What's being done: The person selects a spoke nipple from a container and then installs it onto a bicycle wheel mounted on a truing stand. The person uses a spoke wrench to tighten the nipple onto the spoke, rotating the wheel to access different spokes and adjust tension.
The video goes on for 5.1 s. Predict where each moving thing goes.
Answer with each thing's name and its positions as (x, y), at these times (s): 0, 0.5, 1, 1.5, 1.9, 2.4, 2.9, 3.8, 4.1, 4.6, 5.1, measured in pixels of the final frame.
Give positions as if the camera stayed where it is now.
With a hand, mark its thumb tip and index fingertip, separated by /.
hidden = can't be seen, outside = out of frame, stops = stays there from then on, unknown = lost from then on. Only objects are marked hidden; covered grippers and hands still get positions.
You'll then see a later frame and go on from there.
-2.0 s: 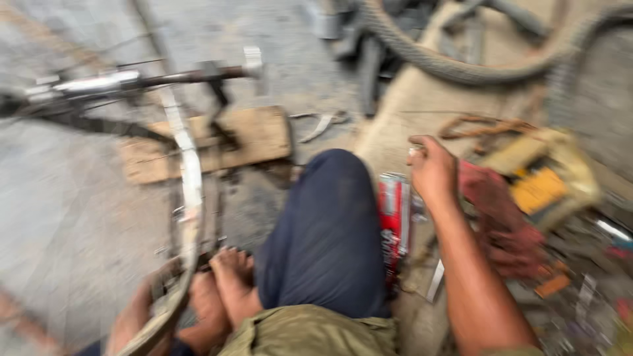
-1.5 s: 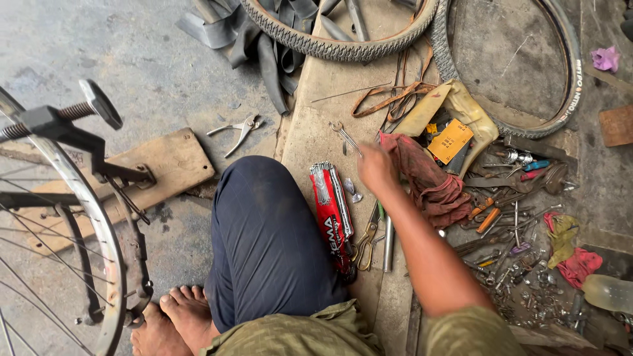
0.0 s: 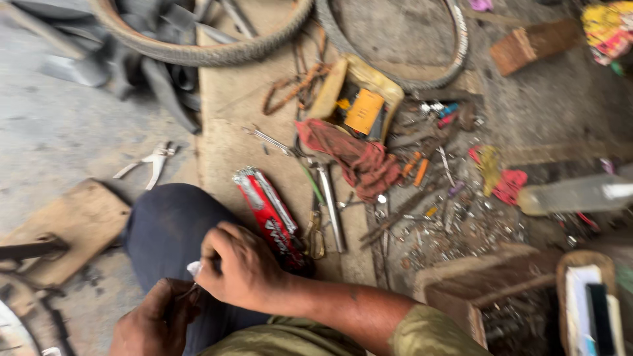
yellow plastic parts container: (358, 101) (358, 101) (358, 101) (358, 101) (358, 101) (352, 111) (306, 129) (299, 191) stops
clear plastic wrapper with purple print: (195, 270) (162, 280) (153, 273) (202, 295) (129, 299) (169, 315) (185, 312) (175, 333) (158, 342) (175, 338) (177, 337)
dirty red rag: (351, 158) (351, 158) (351, 158) (351, 158) (351, 158) (345, 159) (315, 174) (359, 231) (343, 241) stops
orange card packet: (364, 111) (364, 111) (364, 111) (364, 111) (364, 111) (364, 111) (364, 111) (364, 111) (364, 111) (296, 169) (296, 212)
left hand: (188, 294)/(183, 292) (167, 283)/(164, 282) (164, 268)/(165, 268) (156, 283)/(160, 279) (126, 301)/(129, 296) (163, 316)/(159, 311) (177, 312)/(176, 312) (163, 331)/(162, 330) (143, 342)/(150, 326) (151, 335)/(162, 328) (153, 335)/(163, 327)
right hand: (207, 261)/(216, 254) (238, 226)/(252, 224) (236, 239)/(250, 241) (275, 229)/(284, 230) (311, 228)/(317, 217) (328, 153)/(333, 145) (313, 168)/(312, 166) (373, 270)/(370, 268) (344, 220)/(338, 210) (310, 176)/(315, 153) (307, 217)/(304, 199)

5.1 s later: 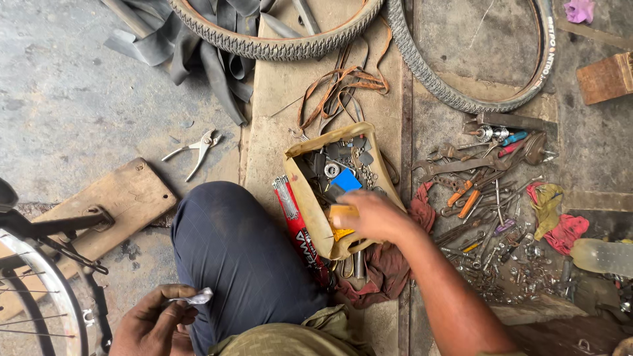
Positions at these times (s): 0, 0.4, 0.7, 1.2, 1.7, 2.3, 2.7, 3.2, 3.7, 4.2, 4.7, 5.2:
clear plastic wrapper with purple print: (195, 298) (186, 300) (200, 297) (195, 301) (199, 299) (212, 302) (209, 300) (213, 298) (200, 298) (214, 291) (218, 278) (203, 284)
blue plastic square: (346, 181) (346, 186) (345, 189) stops
left hand: (179, 301)/(189, 295) (172, 302)/(182, 297) (183, 299)/(193, 290) (182, 301)/(189, 297) (183, 309)/(193, 296) (196, 308)/(201, 301) (196, 307)/(202, 303) (195, 307)/(201, 300) (197, 307)/(197, 286) (213, 304)/(201, 264) (211, 298)/(211, 272) (193, 282)/(206, 274)
right hand: (344, 215)/(343, 195) (330, 196)/(316, 177) (337, 194)/(336, 175) (340, 201)/(360, 185) (344, 199)/(358, 180) (362, 178)/(364, 175) (347, 177)/(347, 166) (357, 174)/(351, 167) (349, 172)/(348, 164) (233, 296)/(234, 276) (233, 273)/(239, 271) (216, 282)/(223, 276)

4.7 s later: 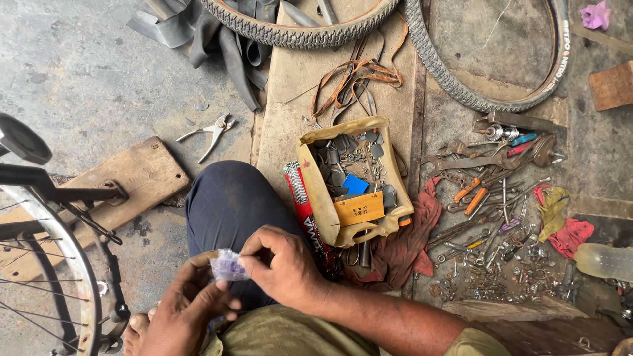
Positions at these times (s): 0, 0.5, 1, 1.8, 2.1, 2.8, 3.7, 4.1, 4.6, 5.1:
clear plastic wrapper with purple print: (228, 265) (214, 270) (220, 267) (230, 270) (230, 273) (232, 248) (223, 219) (245, 211) (257, 227) (267, 230)
left hand: (220, 285)/(220, 261) (204, 269)/(217, 262) (215, 275)/(215, 261) (207, 263)/(201, 247) (207, 264)/(203, 250) (201, 253)/(202, 244) (191, 227)/(182, 204) (185, 228)/(193, 222) (209, 230)/(205, 227) (223, 228)/(221, 228)
right hand: (243, 259)/(249, 258) (227, 267)/(234, 262) (232, 252)/(231, 235) (242, 257)/(230, 235) (233, 256)/(235, 246) (243, 219)/(247, 226) (244, 187)/(249, 172) (279, 165)/(278, 161) (291, 192)/(284, 189) (295, 194)/(286, 195)

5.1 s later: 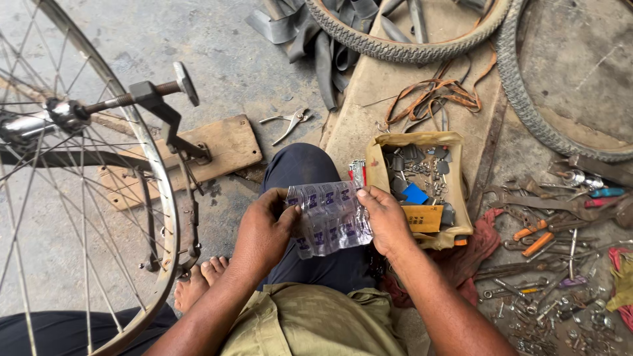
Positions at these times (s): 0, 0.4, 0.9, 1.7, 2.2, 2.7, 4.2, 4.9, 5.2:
yellow plastic parts container: (419, 190) (419, 190) (419, 190) (419, 190) (419, 190) (419, 190) (501, 162) (474, 169) (474, 169)
clear plastic wrapper with purple print: (329, 219) (331, 218) (333, 227) (318, 227) (299, 214) (343, 197) hidden hidden hidden
left hand: (296, 205)/(293, 205) (301, 208)/(291, 221) (300, 216)/(298, 211) (285, 215)/(283, 212) (262, 210)/(265, 208) (281, 214)/(287, 206) (238, 238)/(246, 237) (235, 292)/(235, 282) (180, 325)/(178, 318)
right hand: (360, 193)/(351, 192) (363, 193)/(353, 191) (356, 208)/(347, 199) (361, 204)/(352, 199) (396, 176)/(365, 181) (372, 192)/(371, 198) (542, 163)/(545, 170) (391, 163)/(390, 164) (398, 164)/(395, 160)

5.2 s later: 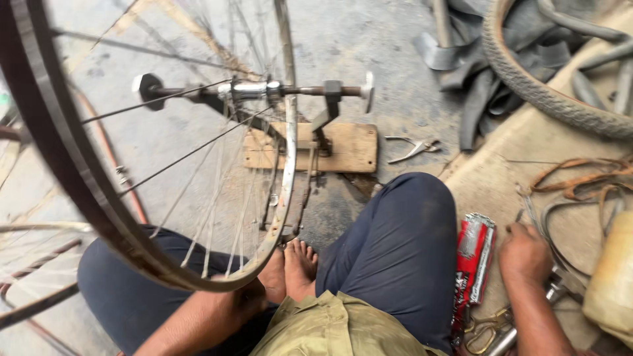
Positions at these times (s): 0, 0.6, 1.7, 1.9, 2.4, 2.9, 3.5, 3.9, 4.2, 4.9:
rusty spoked bicycle wheel: (178, 114) (187, 126) (242, 110) (252, 109) (251, 115) (257, 119) (250, 119) (251, 121) (251, 123) (252, 128)
left hand: (256, 303)/(254, 295) (249, 278)/(248, 260) (51, 279)/(74, 252) (22, 263)/(52, 248) outside (0, 127)/(34, 85) (67, 104)/(75, 79) (56, 89)/(68, 68) (50, 90)/(58, 68) (57, 84)/(59, 64)
right hand: (510, 234)/(506, 228) (517, 213)/(518, 208) (143, 219)/(155, 208) (131, 217)/(150, 208) (116, 194)/(129, 178) (7, 138)/outside outside outside outside outside

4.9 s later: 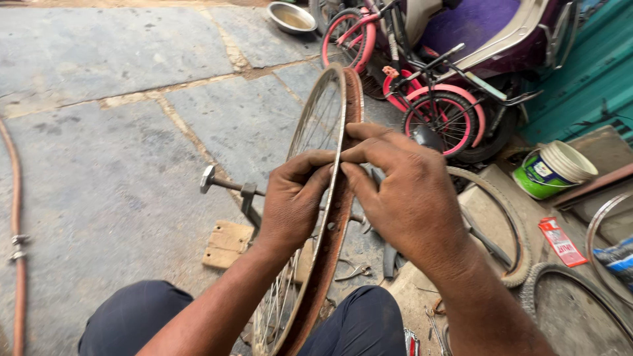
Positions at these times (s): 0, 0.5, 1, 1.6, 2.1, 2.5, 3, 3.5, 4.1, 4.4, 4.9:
yellow plastic parts container: (566, 343) (566, 343) (566, 343) (566, 343) (566, 343) (536, 336) (523, 333) (546, 348) stops
rusty spoked bicycle wheel: (312, 208) (336, 199) (339, 198) (348, 195) (351, 198) (264, 195) (235, 235) (229, 260) (240, 260) (240, 252) (261, 203)
left hand: (333, 167)/(341, 161) (340, 175)/(343, 170) (338, 176)/(350, 169) (336, 177)/(346, 172) (332, 173)/(336, 174) (269, 274)/(273, 281) (242, 318)/(257, 325) (239, 319)/(252, 327) (256, 314)/(264, 324) (257, 320)/(264, 329) (303, 303)/(304, 314)
right hand: (348, 170)/(349, 157) (363, 175)/(356, 156) (370, 182)/(364, 166) (371, 181)/(370, 170) (373, 180)/(375, 171) (446, 217)/(455, 202) outside outside outside outside outside

